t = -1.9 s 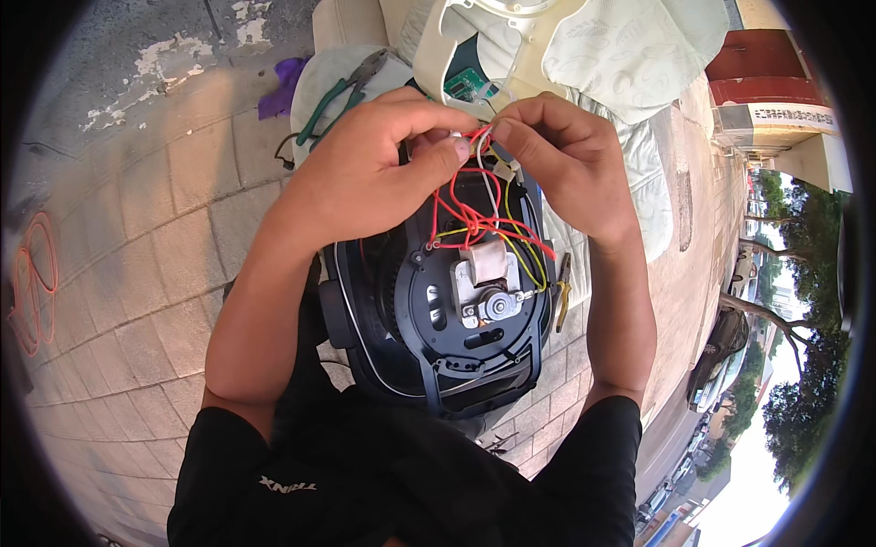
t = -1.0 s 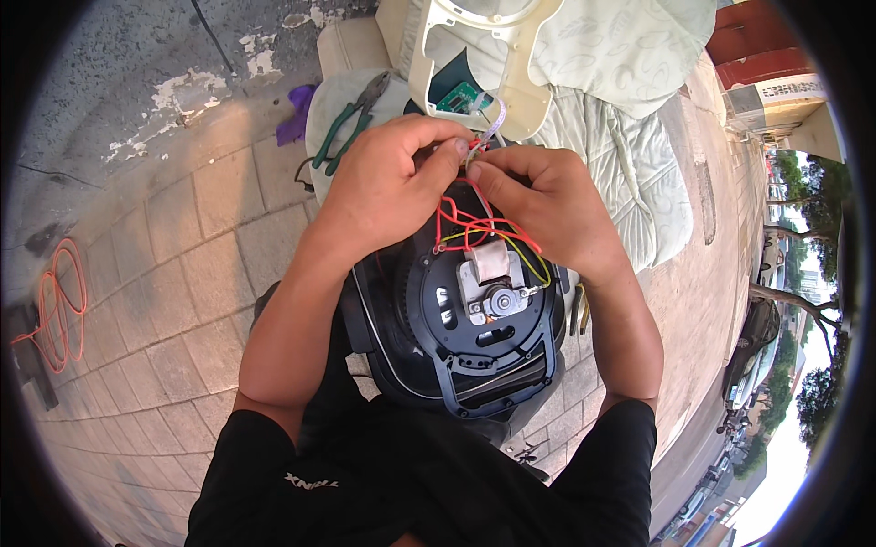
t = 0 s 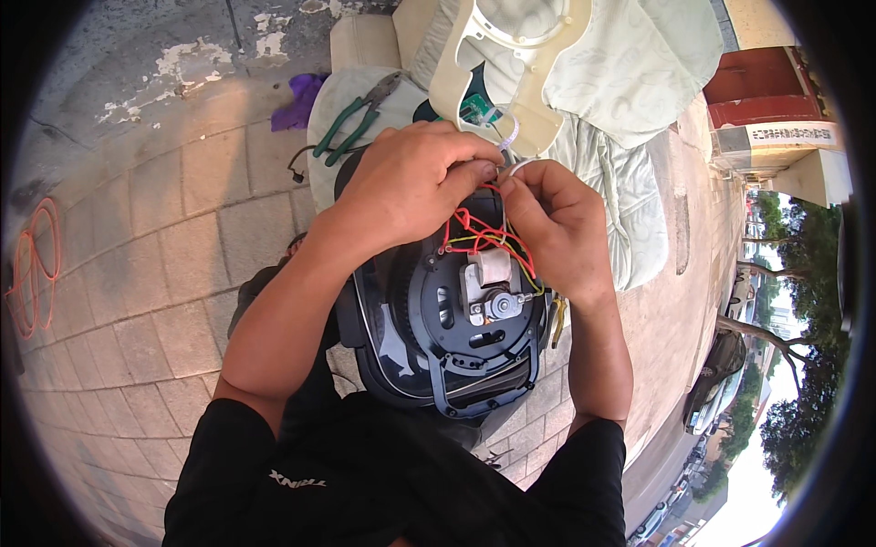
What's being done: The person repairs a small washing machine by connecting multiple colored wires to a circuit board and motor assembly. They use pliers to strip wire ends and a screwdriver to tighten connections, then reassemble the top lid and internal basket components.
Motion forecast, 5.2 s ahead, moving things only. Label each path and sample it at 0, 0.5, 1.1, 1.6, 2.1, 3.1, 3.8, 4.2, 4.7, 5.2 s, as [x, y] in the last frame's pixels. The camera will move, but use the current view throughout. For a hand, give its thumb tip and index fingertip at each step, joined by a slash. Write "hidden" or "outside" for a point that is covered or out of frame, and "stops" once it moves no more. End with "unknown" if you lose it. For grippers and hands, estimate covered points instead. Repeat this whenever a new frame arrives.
small circuit board with red wires: [486, 175] [485, 169] [480, 168] [475, 163] [471, 162] [468, 158] [463, 156] [481, 164] stops
left hand: [480, 169]/[490, 156] [476, 161]/[482, 150] [463, 160]/[473, 149] [462, 160]/[471, 147] [450, 163]/[460, 151] [430, 140]/[443, 128] [429, 133]/[443, 120] [466, 159]/[475, 140] [473, 180]/[475, 154] [474, 175]/[477, 158]
right hand: [508, 188]/[503, 194] [517, 188]/[508, 188] [524, 177]/[513, 197] [560, 179]/[551, 162] [514, 139]/[506, 161] [555, 256]/[560, 252] [546, 226]/[546, 221] [550, 177]/[566, 155] [521, 187]/[523, 169] [514, 185]/[517, 168]

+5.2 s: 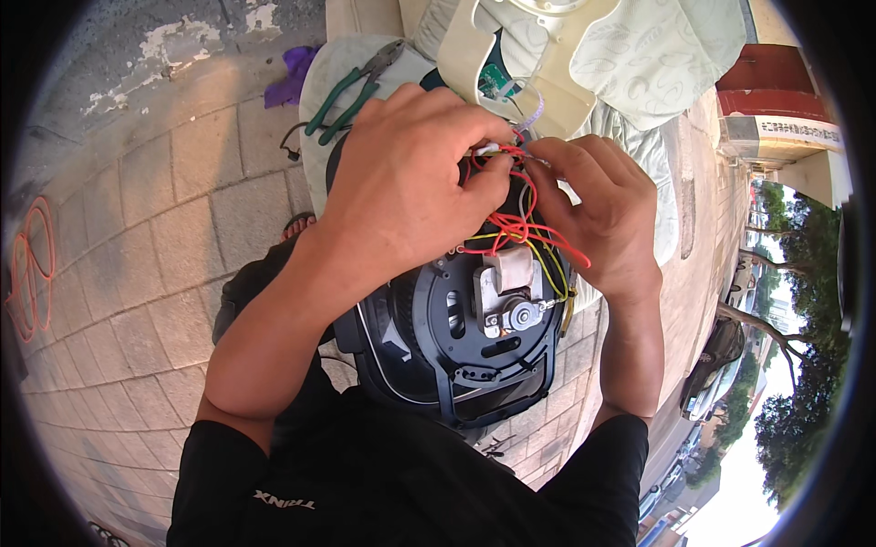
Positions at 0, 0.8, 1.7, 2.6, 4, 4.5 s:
small circuit board with red wires: [498, 152] [514, 154] [504, 145] [496, 139] [509, 144] [515, 145]
left hand: [492, 159]/[496, 139] [498, 154]/[498, 137] [493, 148]/[490, 131] [483, 136]/[478, 124] [489, 146]/[483, 135] [498, 147]/[498, 130]
right hand: [538, 171]/[542, 152] [542, 168]/[544, 158] [541, 151]/[532, 138] [504, 151]/[507, 145] [518, 147]/[514, 140] [529, 145]/[518, 134]

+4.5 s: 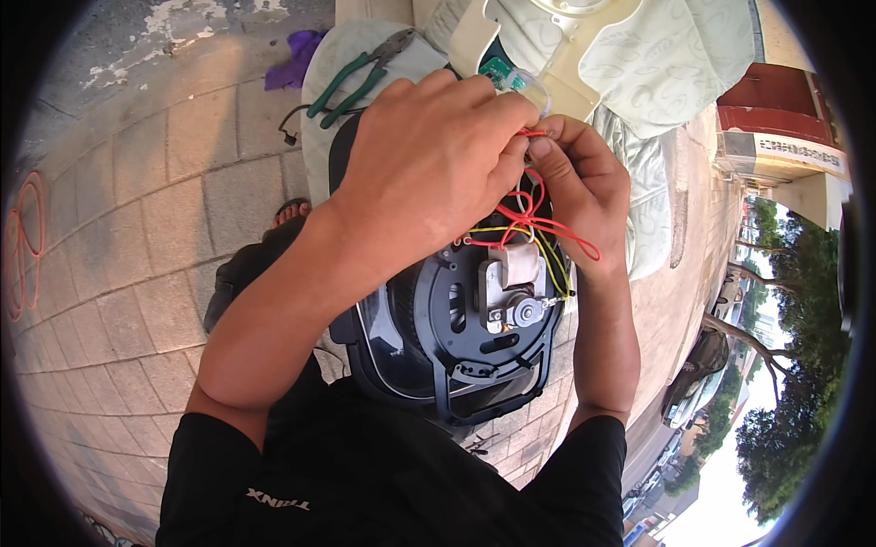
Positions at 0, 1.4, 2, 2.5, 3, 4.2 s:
glass appliance lid with black motor housing: [463, 305] [463, 305] [463, 305] [463, 305] [463, 305] [480, 304]
small circuit board with red wires: [526, 139] [508, 135] [506, 140] [504, 147] stops
left hand: [508, 140]/[510, 124] [496, 105]/[490, 92] [477, 89]/[485, 69] [466, 74]/[477, 51] [372, 256]/[367, 205] [418, 356]/[412, 343]
right hand: [538, 141]/[528, 129] [575, 155]/[573, 129] [596, 191]/[587, 164] [618, 247]/[628, 220] [536, 336]/[526, 321] [495, 346]/[470, 340]

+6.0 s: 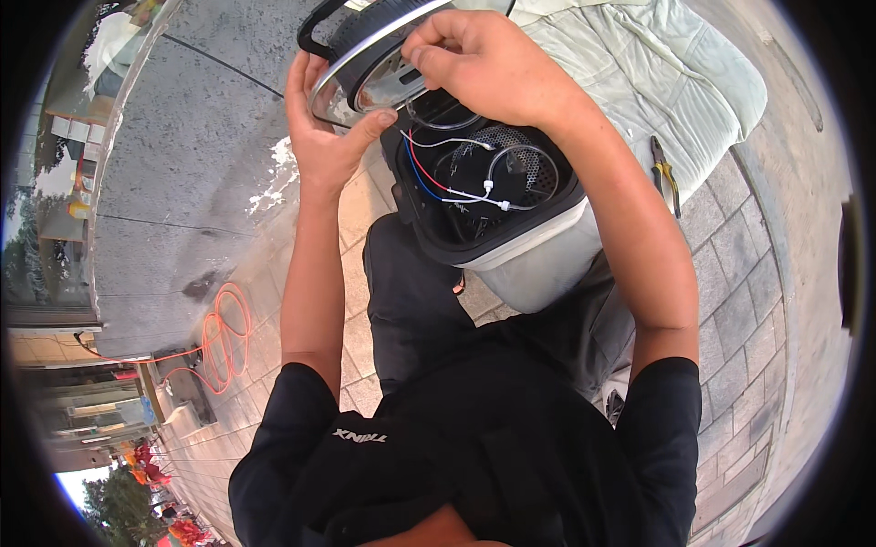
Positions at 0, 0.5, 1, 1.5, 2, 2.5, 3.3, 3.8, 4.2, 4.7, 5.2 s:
glass appliance lid with black motor housing: [390, 48] [410, 50] [396, 57] [358, 85] [356, 87] [359, 86] [380, 62] [394, 51] stops
curved glass heating tube with one white lead: [445, 115] [445, 115] [445, 115] [445, 115] [445, 115] [445, 115] [447, 101] [447, 105] [448, 121] [440, 133] [466, 163]
left hand: [379, 106]/[305, 51] [387, 75]/[325, 40] [386, 69]/[321, 34] [392, 70]/[322, 30] [389, 69]/[324, 33] [387, 67]/[328, 31] [390, 61]/[319, 31] [384, 61]/[318, 34] [384, 59]/[322, 29] stops
right hand: [422, 61]/[418, 61] [508, 121]/[508, 124] [519, 133]/[514, 136] [516, 137]/[514, 138] [514, 122]/[509, 127] [509, 118]/[504, 116] [483, 95]/[488, 88] [436, 71]/[451, 70] [451, 70]/[456, 78] [450, 77]/[455, 92] [472, 104]/[474, 120]

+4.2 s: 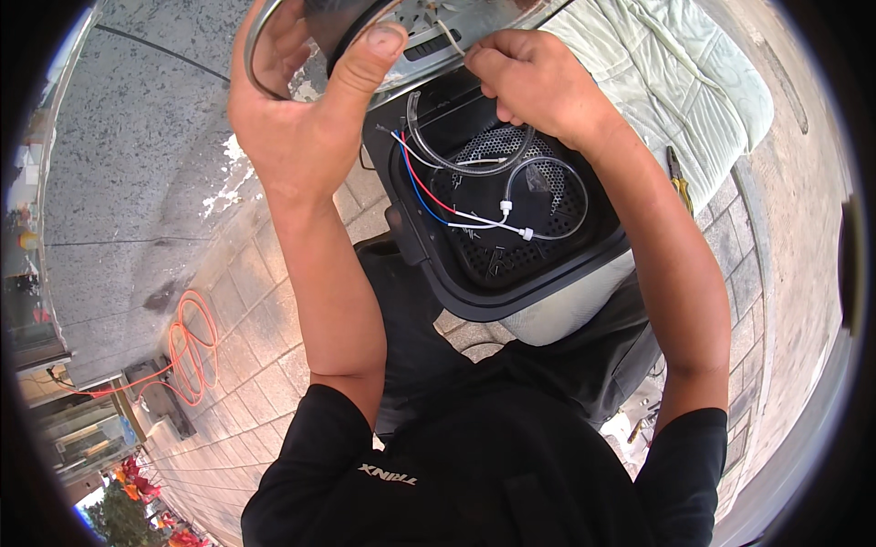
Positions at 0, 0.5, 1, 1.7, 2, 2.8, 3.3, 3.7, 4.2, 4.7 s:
glass appliance lid with black motor housing: [400, 22] [400, 20] [398, 16] [399, 6] outside outside outside outside outside outside
curved glass heating tube with one white lead: [469, 130] [461, 148] [493, 191] [485, 148] [466, 137] [470, 122] [480, 122] [510, 147] [614, 180] [673, 197]
left hand: [400, 35]/outside [395, 30]/outside [393, 29]/outside [371, 16]/outside outside outside outside outside outside outside
right hand: [476, 57]/[474, 67] [474, 68]/[474, 88] [500, 107]/[499, 128] [447, 43]/[445, 73] [444, 30]/[434, 64] [448, 26]/[438, 55] [464, 17]/[452, 52] [489, 36]/[476, 60] [628, 58]/[607, 82] [707, 121]/[691, 128]

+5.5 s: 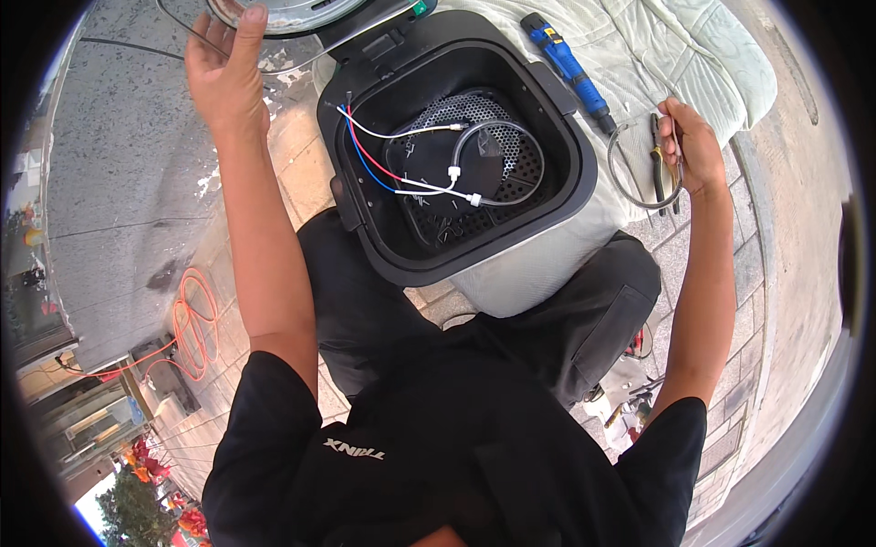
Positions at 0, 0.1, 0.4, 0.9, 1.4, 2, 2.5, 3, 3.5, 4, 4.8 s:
glass appliance lid with black motor housing: [301, 11] [290, 33] hidden hidden hidden hidden hidden outside stops
curved glass heating tube with one white lead: [645, 165] [643, 164] [654, 163] [576, 124] [409, 108] [402, 92] [394, 98] [394, 98] [394, 98] hidden hidden
ring heating tube with white caps and red and blue leads: [498, 163] [498, 163] [498, 163] [498, 163] [498, 163] [498, 163] [500, 156] [491, 157] [480, 141] [453, 153] [428, 135]
left hand: [253, 15]/[213, 16] [254, 29]/[200, 42] [355, 66]/[340, 54] [351, 80]/[346, 72] [271, 101]/[284, 90] [268, 101]/[283, 90] [268, 100]/[282, 88] [266, 99]/[282, 87] [348, 130]/[352, 118] [394, 142]/[397, 94] [401, 126]/[402, 91]
right hand: [672, 100]/[659, 108] [678, 92]/[663, 101] [707, 87]/[683, 92] [672, 8]/[629, 13] [402, 54]/[411, 74] [417, 38]/[435, 31] [495, 210]/[510, 191] [497, 187]/[504, 171] [503, 117]/[502, 116] [468, 89]/[453, 101] [465, 148]/[458, 117]

